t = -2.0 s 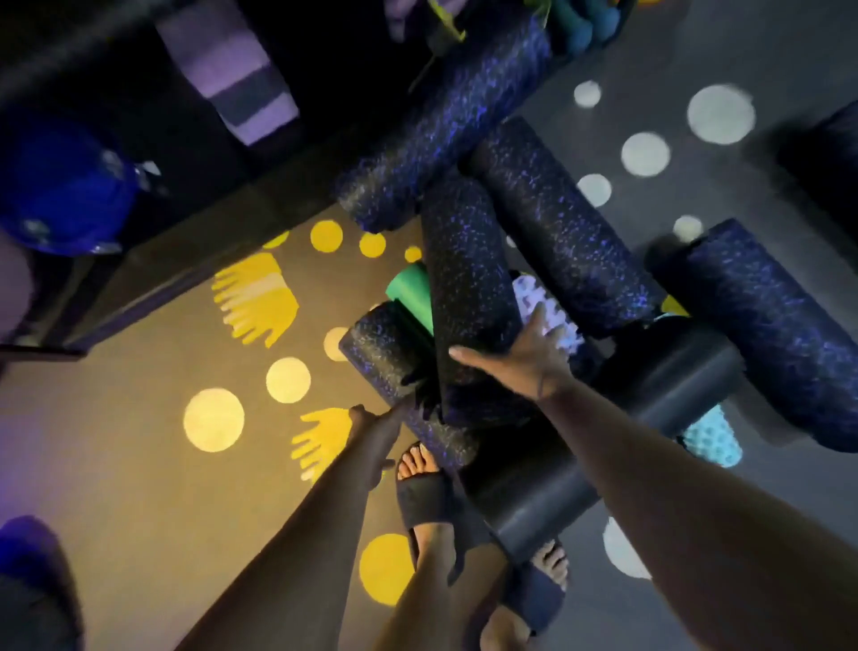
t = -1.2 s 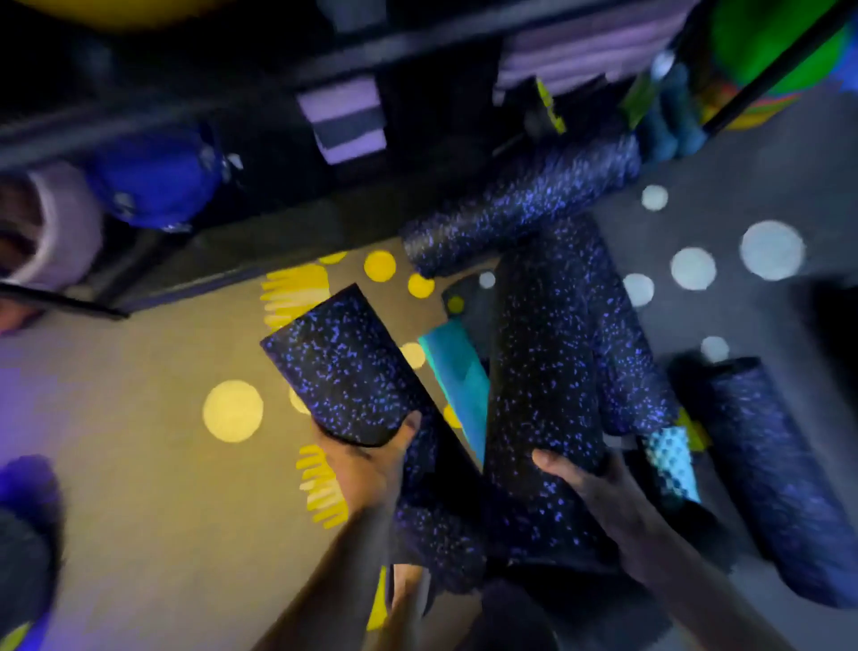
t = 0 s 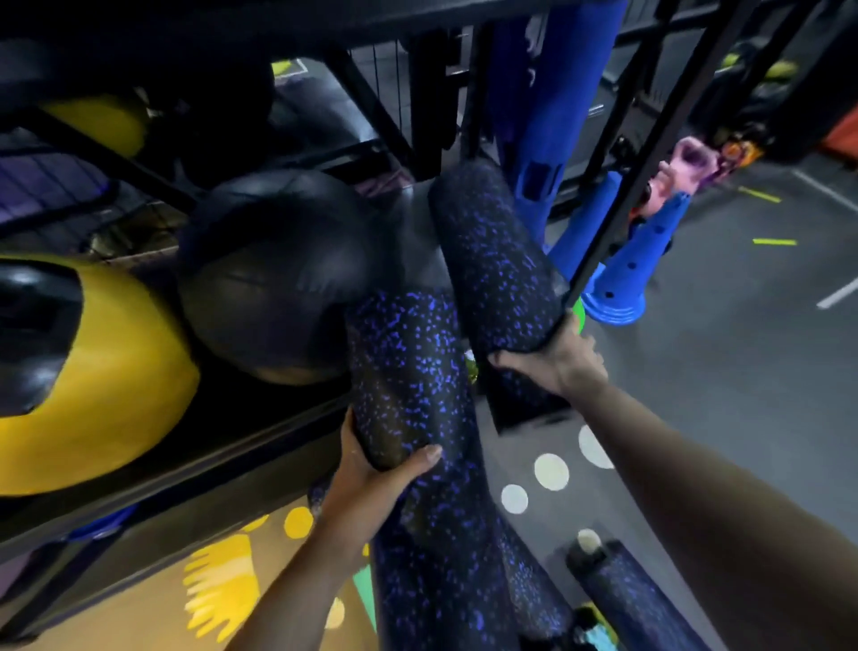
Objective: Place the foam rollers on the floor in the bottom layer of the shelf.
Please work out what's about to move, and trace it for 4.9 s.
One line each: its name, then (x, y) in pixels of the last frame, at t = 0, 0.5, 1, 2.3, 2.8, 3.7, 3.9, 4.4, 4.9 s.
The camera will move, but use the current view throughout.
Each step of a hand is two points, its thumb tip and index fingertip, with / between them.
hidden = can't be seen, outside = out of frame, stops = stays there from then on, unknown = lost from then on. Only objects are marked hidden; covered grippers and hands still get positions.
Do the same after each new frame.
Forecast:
black foam roller with blue speckles: (500, 289) (432, 253) (427, 241) (397, 265) stops
black foam roller with blue speckles: (429, 477) (411, 424) (415, 446) (519, 222) (470, 202) (531, 272) stops
black foam roller with blue speckles: (530, 584) (530, 584) (530, 584) (530, 584) (530, 584) (530, 584) (530, 584) (486, 524) (557, 514)
black foam roller with blue speckles: (400, 457) (400, 457) (400, 457) (400, 457) (400, 457) (400, 457) (400, 457) (400, 457) (444, 472)
left hand: (444, 458)/(375, 396) (445, 437)/(359, 364) (448, 443)/(361, 371) (466, 321)/(473, 273) (461, 310)/(474, 271) (466, 500)/(466, 486) (435, 567)/(429, 548) (451, 513)/(420, 462) (452, 501)/(441, 444)
right hand: (487, 357)/(563, 313) (447, 325)/(487, 333) (452, 320)/(489, 304) (536, 284)/(583, 247) (512, 270)/(508, 235) (570, 600)/(588, 566) (532, 610)/(567, 567) (504, 608)/(542, 548) (547, 579)/(593, 552)

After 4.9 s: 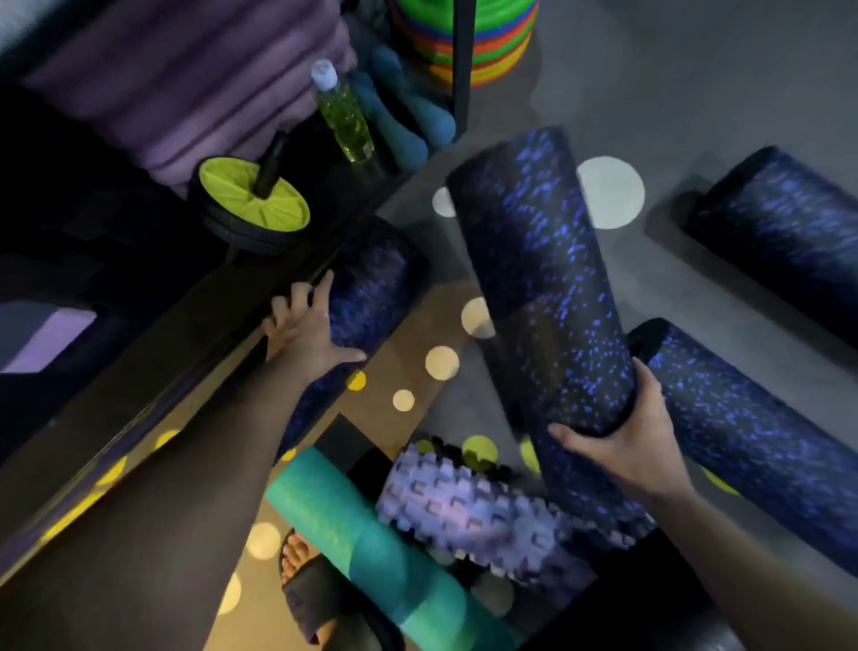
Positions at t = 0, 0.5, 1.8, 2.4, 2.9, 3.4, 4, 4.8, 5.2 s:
black foam roller with blue speckles: (349, 315) (319, 366) hidden hidden hidden hidden hidden hidden hidden
left hand: (368, 358)/(323, 271) (374, 412)/(332, 306) unknown
right hand: (552, 437)/(625, 362) (527, 417)/(602, 359) unknown

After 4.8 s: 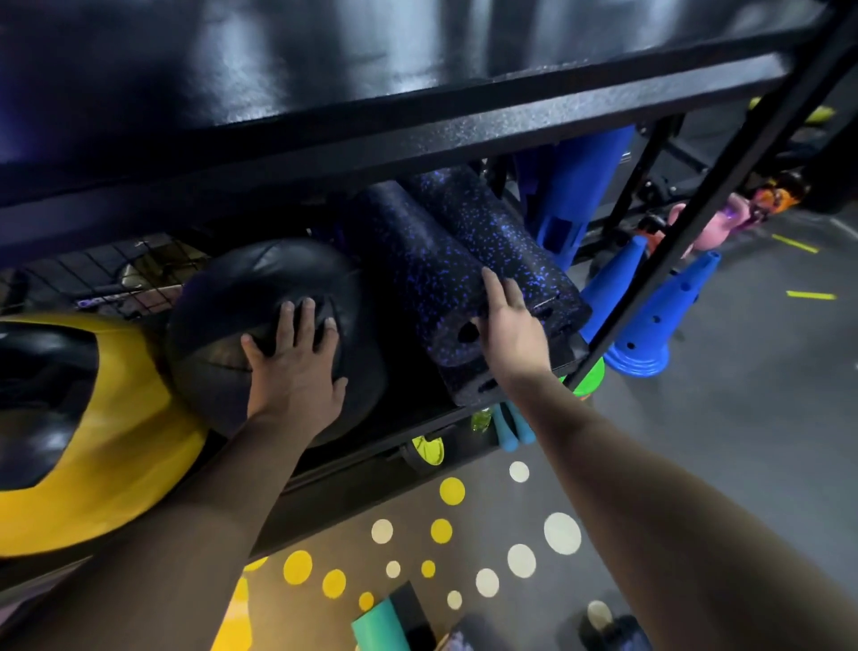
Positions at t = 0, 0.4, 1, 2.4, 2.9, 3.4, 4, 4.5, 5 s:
black foam roller with blue speckles: (422, 275) (422, 270) (486, 323) stops
black foam roller with blue speckles: outside outside outside outside outside outside (700, 539) (578, 318) (485, 269)
plain black foam roller: hidden hidden hidden outside outside outside outside (481, 535) (532, 516)
left hand: (345, 373)/(326, 314) (343, 371)/(329, 313) (478, 450)/(478, 440) outside outside (852, 629)/(672, 557) outside/(456, 601) (472, 512)/(421, 465) (503, 493)/(485, 475)
right hand: (484, 316)/(492, 266) (477, 344)/(497, 285) (590, 483)/(605, 433) outside outside outside outside (634, 276)/(637, 289) (575, 194)/(566, 185)

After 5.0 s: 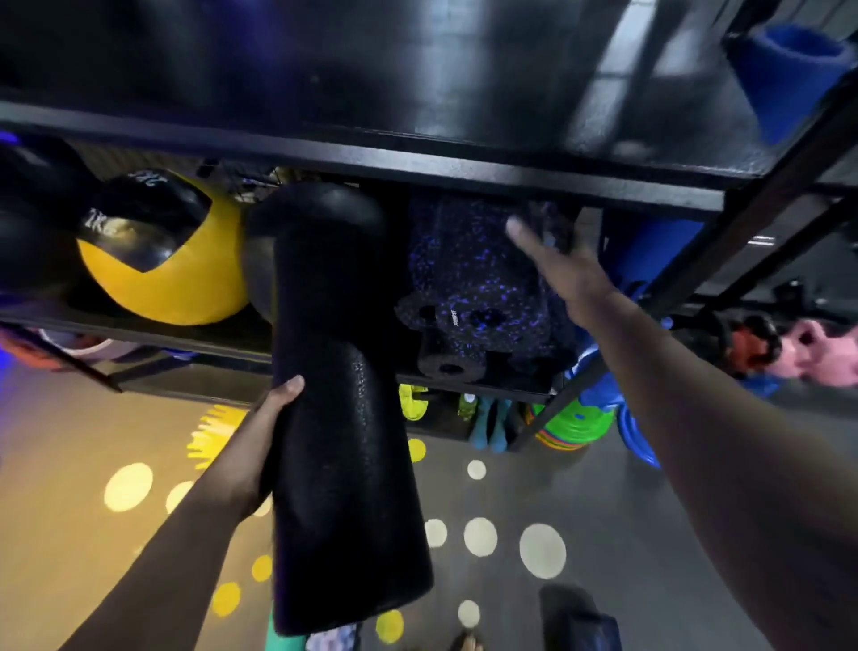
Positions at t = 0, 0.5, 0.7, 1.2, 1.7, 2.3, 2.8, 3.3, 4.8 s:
black foam roller with blue speckles: (485, 275) (482, 248) (480, 243) (495, 255) stops
black foam roller with blue speckles: (587, 634) (587, 634) (587, 634) (587, 634) (587, 634) (587, 634) (587, 634) (587, 634) outside
plain black foam roller: (342, 423) (364, 450) (373, 446) (416, 355) (393, 269) (389, 241) stops
left hand: (305, 382)/(330, 384) (322, 407)/(337, 404) (329, 401)/(347, 401) (404, 306)/(383, 307) (390, 336)/(334, 274) (360, 288)/(341, 227) (405, 494)/(413, 465) outside outside
right hand: (503, 236)/(518, 228) (502, 264)/(531, 213) (509, 254)/(525, 210) (469, 401)/(476, 365) (401, 242)/(431, 245) (420, 308)/(443, 288) (509, 525)/(519, 519) outside outside

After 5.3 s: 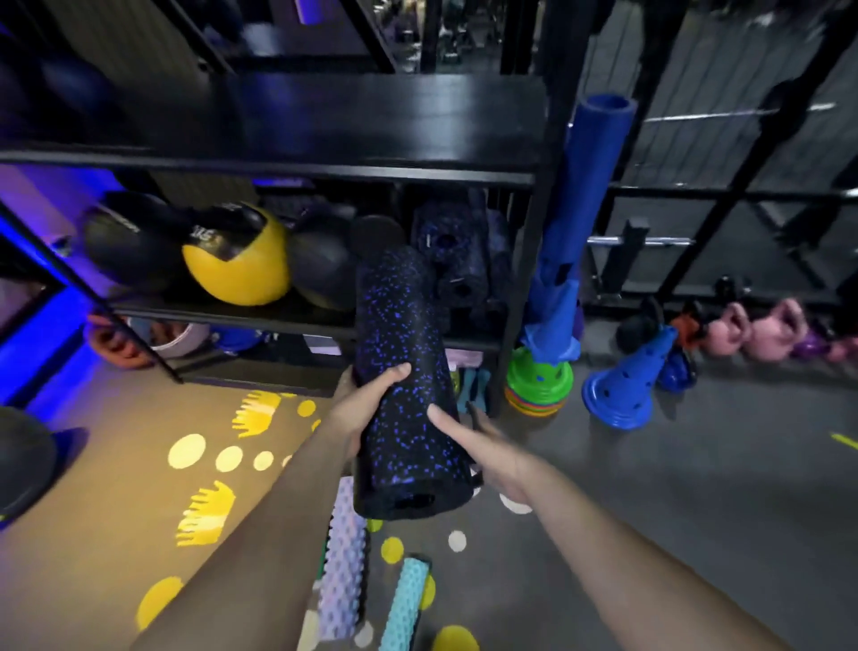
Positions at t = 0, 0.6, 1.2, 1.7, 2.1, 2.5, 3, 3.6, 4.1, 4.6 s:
black foam roller with blue speckles: (406, 383) (400, 323) (460, 287) (461, 295) (444, 317) (500, 337) (495, 302) (494, 304) (496, 293) (477, 322)
left hand: (412, 372)/(393, 366) (386, 294)/(369, 292) (409, 262)/(401, 257) (399, 249)/(387, 216) (391, 265)/(400, 273) (454, 317)/(452, 300) (434, 267)/(441, 236) (434, 250)/(449, 216) (415, 258)/(409, 239) (472, 303)/(441, 288)
right hand: (426, 414)/(452, 396) (384, 351)/(399, 356) (491, 300)/(485, 302) (498, 298)/(490, 304) (480, 343)/(479, 336) (500, 388)/(505, 374) (502, 331)/(506, 323) (503, 318)/(508, 307) (498, 292)/(501, 300) (474, 369)/(493, 341)

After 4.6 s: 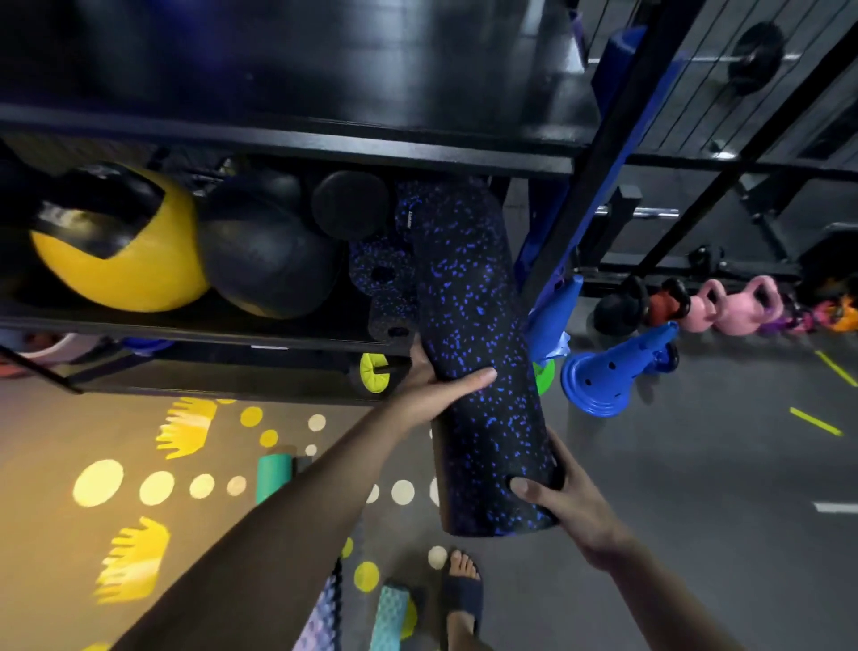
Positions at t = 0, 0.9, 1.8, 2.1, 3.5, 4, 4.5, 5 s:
black foam roller with blue speckles: (479, 360) (228, 426) (550, 509) (695, 391) (575, 199) (536, 173) stops
left hand: (497, 378)/(436, 328) (235, 440)/(170, 395) (557, 540)/(522, 431) (716, 403)/(642, 350) unknown
right hand: (508, 489)/(519, 419) (261, 514)/(316, 422) (573, 525)/(556, 494) (742, 430)/(698, 399) (587, 194)/(574, 199) (543, 137)/(524, 176) (528, 177)/(515, 217) (532, 199)/(524, 198)

